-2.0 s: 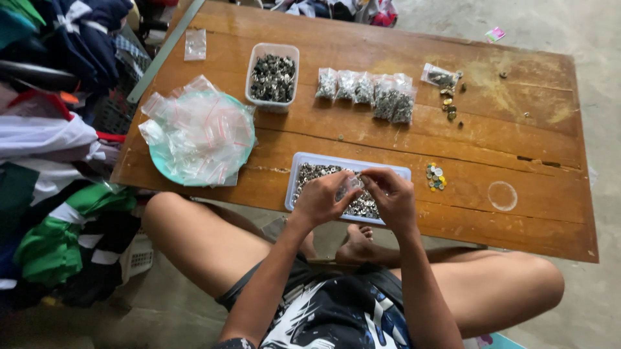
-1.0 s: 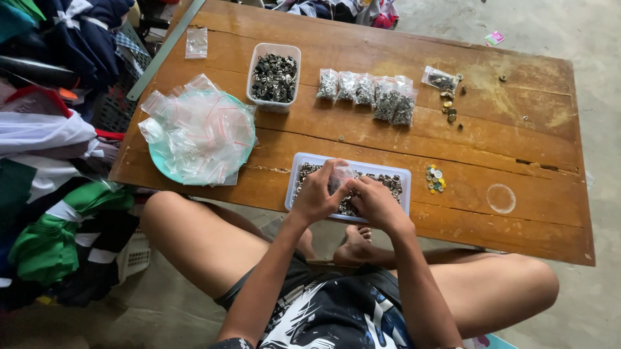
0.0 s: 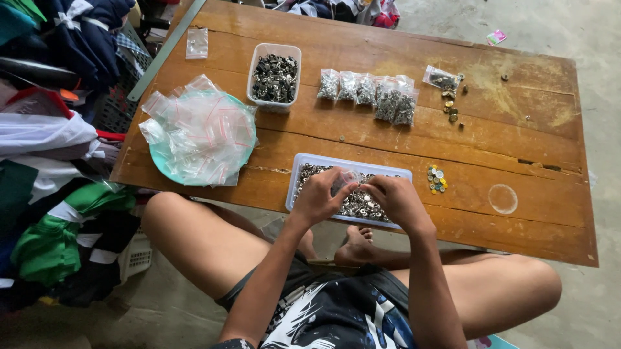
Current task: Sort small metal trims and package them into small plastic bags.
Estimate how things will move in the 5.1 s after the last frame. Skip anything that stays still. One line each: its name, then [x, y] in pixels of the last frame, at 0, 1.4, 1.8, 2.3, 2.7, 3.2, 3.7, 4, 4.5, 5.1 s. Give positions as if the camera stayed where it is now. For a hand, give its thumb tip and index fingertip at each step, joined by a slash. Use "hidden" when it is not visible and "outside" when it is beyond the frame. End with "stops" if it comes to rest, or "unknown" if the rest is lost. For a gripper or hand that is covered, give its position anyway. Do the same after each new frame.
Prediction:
small clear zip bag: [343, 181] [346, 188] [346, 189] [334, 180] [316, 174] [319, 175] [325, 178] [328, 179] [331, 182] [336, 184]
left hand: [357, 186]/[349, 181] [361, 197]/[353, 187] [361, 197]/[353, 189] [352, 183]/[343, 184] [330, 170]/[324, 167] [333, 171]/[327, 166] [340, 176]/[335, 172] [344, 179]/[338, 174] [348, 183]/[342, 178] [352, 185]/[345, 179]
right hand: [364, 189]/[366, 190] [358, 177]/[351, 171] [360, 179]/[355, 173] [367, 177]/[364, 171] [323, 198]/[318, 191] [337, 211]/[335, 202] [387, 199]/[379, 191] [372, 200]/[366, 189] [380, 188]/[374, 183] [373, 190]/[370, 181]

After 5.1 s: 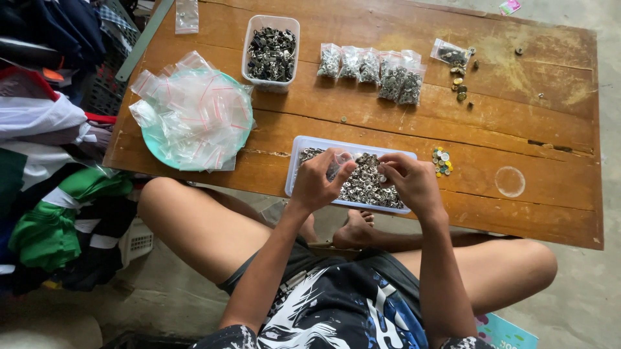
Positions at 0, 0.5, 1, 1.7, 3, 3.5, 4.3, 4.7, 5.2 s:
left hand: [356, 166]/[349, 160] [358, 166]/[350, 162] [359, 169]/[352, 162] [363, 178]/[355, 165] [351, 162]/[335, 148] [354, 164]/[344, 153] [354, 166]/[346, 151] [357, 170]/[350, 156] [359, 175]/[353, 157]
right hand: [377, 172]/[375, 162] [376, 177]/[372, 173] [376, 178]/[371, 173] [377, 167]/[381, 150] [375, 170]/[369, 161] [376, 161]/[376, 167] [383, 167]/[364, 161] [366, 157]/[359, 146] [361, 161]/[355, 156]

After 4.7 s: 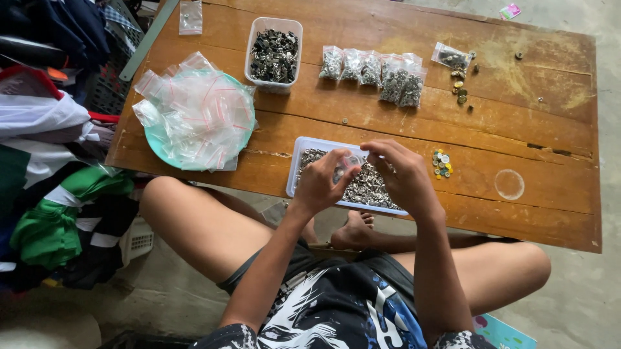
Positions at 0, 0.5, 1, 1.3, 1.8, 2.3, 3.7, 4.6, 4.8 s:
left hand: [360, 170]/[353, 156] [362, 175]/[355, 158] [356, 165]/[348, 157] [357, 167]/[350, 158] [358, 168]/[351, 158] [358, 167]/[352, 159] [358, 169]/[355, 166] stops
right hand: [369, 158]/[362, 147] [364, 162]/[358, 157] [361, 183]/[357, 176] [371, 174]/[364, 171] [370, 181]/[368, 171] [369, 183]/[366, 174] [369, 177]/[367, 164] [373, 171]/[370, 167] [372, 169]/[370, 164]

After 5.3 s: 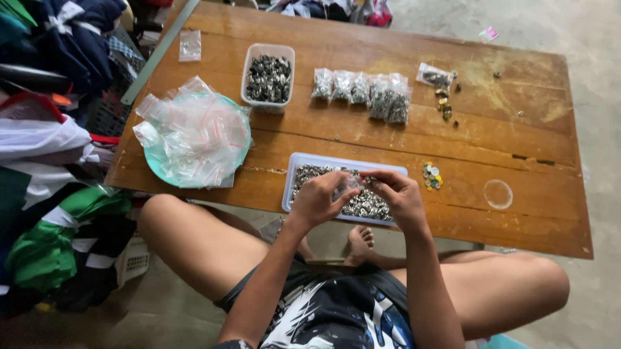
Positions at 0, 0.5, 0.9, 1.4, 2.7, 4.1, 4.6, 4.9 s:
small clear zip bag: [346, 186] [347, 188] [345, 188] [345, 187] [339, 182] [344, 187] [340, 182] [335, 180]
left hand: [358, 192]/[352, 181] [357, 194]/[353, 179] [357, 194]/[355, 178] [357, 194]/[353, 178] [352, 191]/[344, 175] [354, 201]/[349, 180] [356, 191]/[347, 181] [353, 189]/[344, 167]
right hand: [371, 182]/[365, 171] [361, 180]/[352, 173] [359, 178]/[350, 171] [368, 175]/[358, 167] [366, 190]/[358, 182] [375, 194]/[366, 185] [359, 198]/[354, 190] [370, 188]/[362, 180]

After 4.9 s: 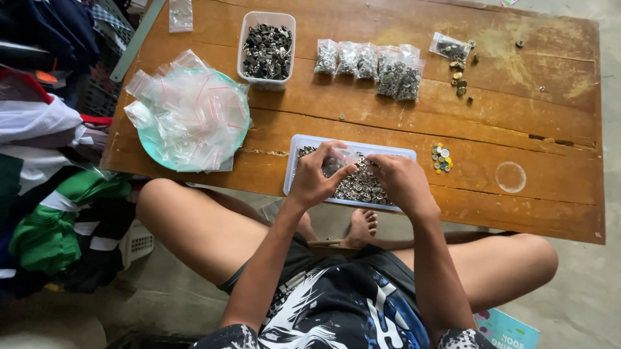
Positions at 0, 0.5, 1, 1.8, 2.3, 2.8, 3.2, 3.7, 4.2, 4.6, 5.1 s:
left hand: [356, 170]/[346, 147] [355, 167]/[348, 159] [357, 170]/[348, 160] [356, 171]/[349, 160] [355, 172]/[350, 163] [356, 173]/[351, 163] [353, 164]/[348, 162] stops
right hand: [374, 168]/[366, 159] [370, 171]/[373, 164] [375, 161]/[368, 156] [377, 157]/[368, 149] [358, 159]/[345, 156] [364, 164]/[344, 157] [365, 174]/[360, 164] [357, 174]/[351, 170] [364, 171]/[359, 165] [357, 176]/[353, 168] [365, 163]/[361, 159]

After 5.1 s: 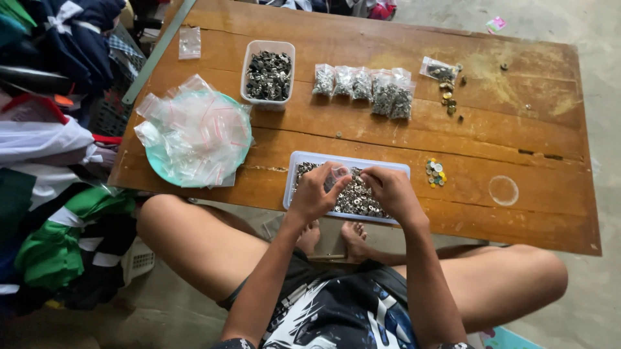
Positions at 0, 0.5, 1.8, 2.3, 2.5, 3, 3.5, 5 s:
small clear zip bag: [337, 176] [335, 177] [342, 182] [336, 180] [338, 180] [324, 164] [331, 162] [338, 167]
left hand: [352, 181]/[345, 173] [352, 180]/[345, 173] [355, 185]/[350, 182] [358, 182]/[344, 182] [359, 185]/[344, 183] [338, 166]/[336, 158] [342, 179]/[337, 149] [355, 172]/[347, 166]
right hand: [362, 179]/[358, 175] [365, 187]/[357, 178] [354, 174]/[343, 174] [352, 177]/[331, 176] [352, 178]/[332, 174] [362, 194]/[354, 181] [362, 183]/[356, 180] [368, 183]/[364, 174]

